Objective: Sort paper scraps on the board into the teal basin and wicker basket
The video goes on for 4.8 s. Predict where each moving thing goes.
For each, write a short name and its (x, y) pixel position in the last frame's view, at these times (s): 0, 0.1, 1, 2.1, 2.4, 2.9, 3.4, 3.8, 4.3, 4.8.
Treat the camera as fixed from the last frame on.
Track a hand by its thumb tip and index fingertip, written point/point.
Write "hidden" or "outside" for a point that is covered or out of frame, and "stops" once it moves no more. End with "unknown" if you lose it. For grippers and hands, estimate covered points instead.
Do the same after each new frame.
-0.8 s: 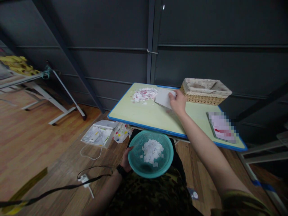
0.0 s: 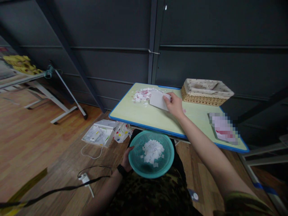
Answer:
white scraper card: (159, 100) (158, 100) (159, 101) (158, 101) (158, 102) (155, 102) (156, 103) (154, 106) (154, 107) (159, 104)
right hand: (165, 97)/(164, 96) (164, 98)/(163, 96) (163, 98)/(163, 96) (164, 98)/(164, 96) (163, 98)/(163, 97) (160, 100)/(161, 100) (161, 100)/(163, 101) (159, 104)/(163, 105) (159, 104)/(163, 105) (164, 99)/(165, 99)

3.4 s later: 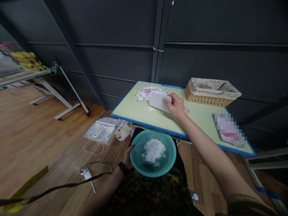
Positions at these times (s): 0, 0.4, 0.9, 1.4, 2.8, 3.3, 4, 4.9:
left hand: (135, 146)/(142, 145) (135, 146)/(143, 144) (135, 147)/(139, 148) (136, 147)/(138, 150) (136, 146)/(140, 148) stops

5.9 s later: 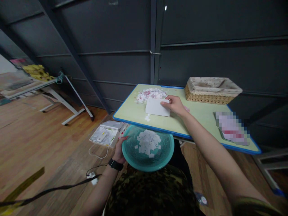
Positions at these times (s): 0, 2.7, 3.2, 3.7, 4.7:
teal plastic basin: hidden (163, 161) (160, 160) (158, 158) (158, 158)
white scraper card: (158, 107) (165, 101) (169, 95) (168, 94) (167, 96)
right hand: (161, 104)/(165, 104) (168, 102)/(169, 101) (175, 92)/(175, 91) (173, 92)/(173, 90) (172, 94)/(172, 91)

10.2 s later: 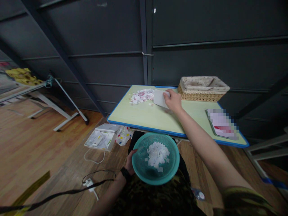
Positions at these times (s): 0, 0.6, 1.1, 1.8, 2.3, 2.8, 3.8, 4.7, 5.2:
white scraper card: (162, 98) (161, 99) (162, 100) (163, 100) (165, 100) (156, 109) (156, 102) (158, 100) (160, 103)
left hand: (138, 151)/(139, 153) (138, 151)/(139, 153) (138, 151)/(139, 153) (138, 151)/(138, 154) (138, 151)/(139, 154) (138, 151)/(139, 155) (139, 151)/(145, 150) (136, 151)/(140, 152) (137, 150)/(139, 150)
right hand: (165, 94)/(164, 93) (165, 94)/(164, 93) (166, 93)/(165, 92) (166, 94)/(165, 92) (170, 93)/(169, 92) (161, 107)/(161, 103) (159, 105)/(157, 102) (163, 96)/(162, 92) (165, 96)/(162, 94)

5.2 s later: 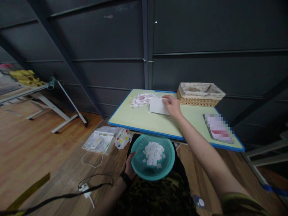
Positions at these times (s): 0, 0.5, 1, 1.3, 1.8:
teal plastic basin: (153, 157) (153, 156) (153, 157) (149, 152) (150, 158)
white scraper card: (159, 106) (157, 108) (160, 116) (159, 125) (169, 93)
small white paper scrap: (149, 112) (148, 115) (149, 122) (147, 130) hidden
left hand: (136, 153)/(139, 153) (137, 153)/(140, 149) (137, 153)/(140, 151) (130, 148)/(134, 145) (133, 151)/(135, 150)
right hand: (164, 100)/(162, 98) (161, 104)/(161, 101) (166, 112)/(166, 111) (164, 121)/(166, 119) (176, 88)/(176, 87)

